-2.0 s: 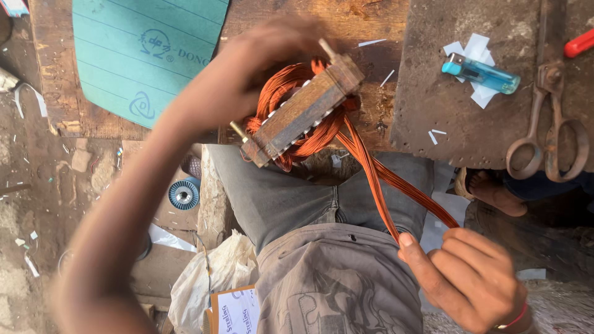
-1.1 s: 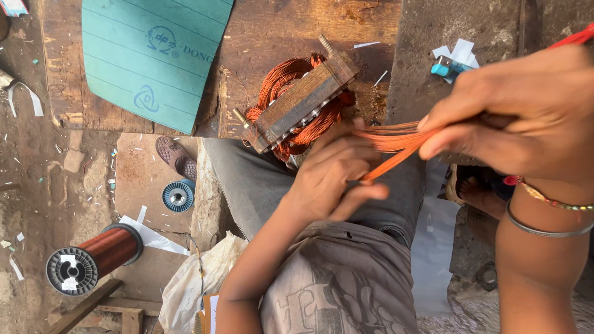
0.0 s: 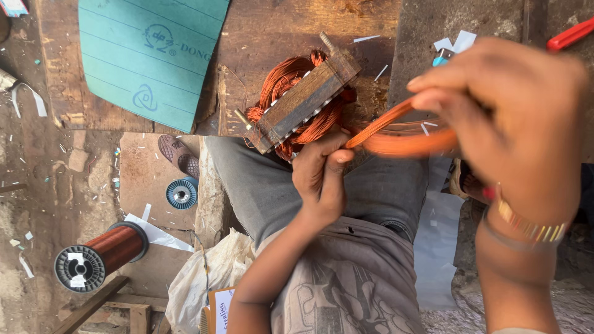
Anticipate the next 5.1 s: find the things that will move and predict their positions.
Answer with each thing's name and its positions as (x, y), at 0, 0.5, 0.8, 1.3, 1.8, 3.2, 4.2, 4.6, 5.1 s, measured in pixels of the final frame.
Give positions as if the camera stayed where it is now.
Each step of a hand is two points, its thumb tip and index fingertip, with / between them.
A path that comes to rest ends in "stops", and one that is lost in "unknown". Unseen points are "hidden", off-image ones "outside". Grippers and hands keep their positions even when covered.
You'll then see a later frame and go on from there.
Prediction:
motor stator with copper wire coils: (303, 102) (305, 103) (306, 100) (314, 104) (310, 101) (277, 99) (307, 104) stops
left hand: (349, 151)/(346, 144) (341, 162)/(335, 149) (279, 156)/(254, 107) (272, 97)/(280, 85) (306, 103)/(310, 100) (270, 92)/(278, 103) (277, 100)/(284, 79) (285, 93)/(285, 86) (282, 103)/(279, 87)
right hand: (414, 98)/(421, 79) (382, 109)/(368, 101) (384, 101)/(370, 98) (368, 90)/(359, 77) (428, 82)/(411, 67) (360, 123)/(335, 102) (381, 154)/(370, 143) (362, 122)/(347, 111) (362, 117)/(364, 120)

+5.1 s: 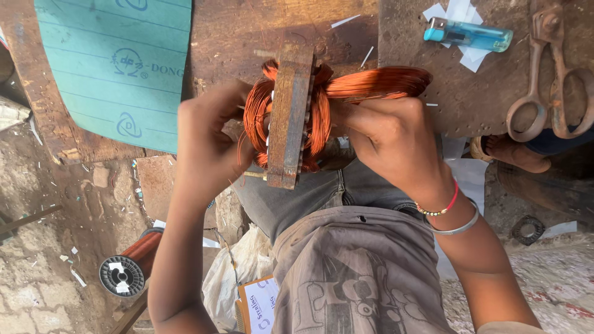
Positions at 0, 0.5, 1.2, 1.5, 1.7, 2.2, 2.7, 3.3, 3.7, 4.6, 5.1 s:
left hand: (263, 120)/(255, 105) (261, 104)/(259, 95) (262, 115)/(265, 99) (253, 116)/(264, 98) (234, 120)/(228, 122) (247, 109)/(246, 103) (247, 138)/(248, 128) (271, 135)/(271, 113) (255, 126)/(259, 106) (264, 130)/(265, 119) (247, 133)/(254, 121)
right hand: (352, 121)/(353, 124) (351, 118)/(331, 110) (345, 120)/(340, 121) (349, 121)/(328, 105) (340, 120)/(324, 104) (337, 117)/(323, 108) (337, 122)/(325, 114) (349, 121)/(325, 109) (336, 122)/(326, 114) (342, 112)/(330, 102) (335, 113)/(323, 106)

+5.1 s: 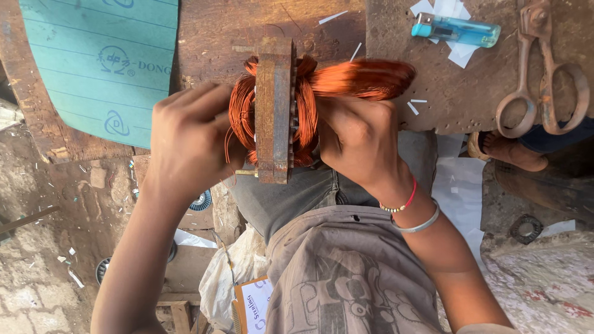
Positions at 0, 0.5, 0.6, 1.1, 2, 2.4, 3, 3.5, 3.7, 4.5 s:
left hand: (236, 130)/(242, 118) (254, 131)/(262, 101) (254, 133)/(261, 105) (249, 128)/(253, 101) (243, 137)/(258, 101) (249, 129)/(255, 99) (247, 128)/(254, 102) (248, 127)/(259, 97) (242, 136)/(254, 99) (246, 134)/(258, 101)
right hand: (324, 109)/(311, 102) (319, 112)/(308, 108) (318, 111)/(309, 108) (321, 114)/(305, 97) (302, 109)/(300, 99) (311, 112)/(294, 95) (310, 113)/(296, 90) (304, 119)/(302, 103) (307, 115)/(298, 98) (305, 115)/(305, 100)

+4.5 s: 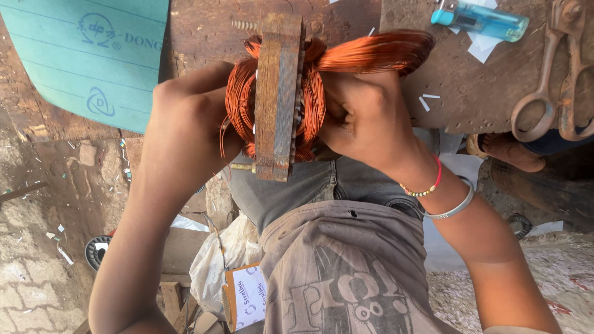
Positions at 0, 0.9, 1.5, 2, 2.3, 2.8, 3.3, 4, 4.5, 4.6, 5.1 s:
left hand: (245, 123)/(261, 88) (254, 123)/(264, 87) (252, 107)/(260, 80) (269, 90)/(229, 66) (267, 85)/(238, 67) (264, 88)/(251, 76) (264, 86)/(250, 76) (266, 87)/(253, 72) (265, 93)/(256, 76) (265, 90)/(256, 75) (252, 98)/(233, 69)
right hand: (311, 106)/(313, 90) (319, 108)/(306, 90) (321, 111)/(322, 105) (318, 105)/(324, 108) (332, 97)/(329, 85) (331, 95)/(325, 85) (339, 137)/(350, 126) (332, 96)/(339, 106) (335, 110)/(330, 112) (334, 116)/(334, 122) (461, 92)/(474, 73)

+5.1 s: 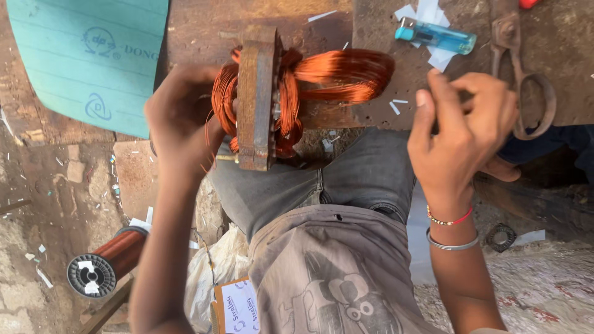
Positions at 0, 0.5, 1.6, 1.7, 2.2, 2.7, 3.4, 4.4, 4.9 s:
large rusty metal scissors: (506, 33) (506, 33) (436, 193) (428, 199) (400, 217) (391, 219) (390, 220) (521, 90) (518, 47)
small white insulation paper piece: (440, 58) (440, 58) (407, 165) (397, 161) (396, 169) (390, 169) (390, 171) (377, 174) (375, 193)
left hand: (241, 104)/(224, 79) (268, 191)/(269, 196) (399, 163)/(410, 144) (389, 170)/(397, 135) (388, 171)/(379, 131) (386, 171)/(369, 132) (386, 173)/(372, 141) (371, 172)/(365, 156) (358, 195)/(361, 188)
right hand: (426, 95)/(435, 77) (446, 116)/(449, 99) (418, 232)/(398, 203) (414, 243)/(393, 204) (392, 265)/(370, 221) (383, 267)/(364, 221) (379, 264)/(365, 229) (495, 150)/(533, 121) (385, 190)/(388, 180)

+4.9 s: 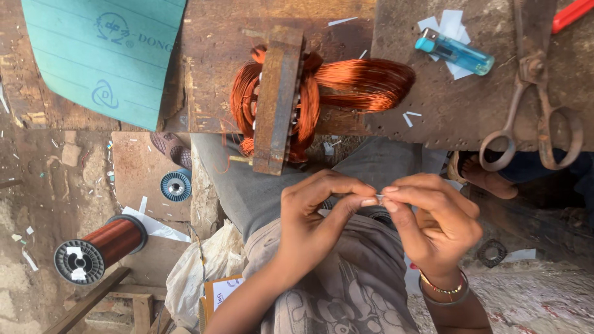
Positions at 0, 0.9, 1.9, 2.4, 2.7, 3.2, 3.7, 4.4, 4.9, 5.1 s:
motor stator with copper wire coils: (278, 100) (278, 100) (288, 97) (282, 92) (282, 103) (277, 107) (277, 109) (281, 91) (291, 84) (289, 77)
small white insulation paper piece: (380, 197) (349, 193) hidden hidden hidden hidden hidden hidden hidden hidden
left hand: (362, 197)/(366, 191) (335, 200)/(338, 187) (261, 91)/(255, 82) (255, 85)/(249, 76) (257, 92)/(251, 81) (252, 96)/(247, 85) (231, 130)/(217, 112) (287, 154)/(254, 127) (245, 21)/(243, 28) (236, 72)/(253, 54)
right hand: (389, 195)/(394, 184) (349, 196)/(357, 183) (334, 110)/(312, 98) (346, 140)/(345, 129) (520, 167)/(538, 156) (539, 158)/(557, 150) (429, 196)/(444, 182) (361, 80)/(350, 61) (343, 94)/(339, 87) (351, 83)/(347, 81)

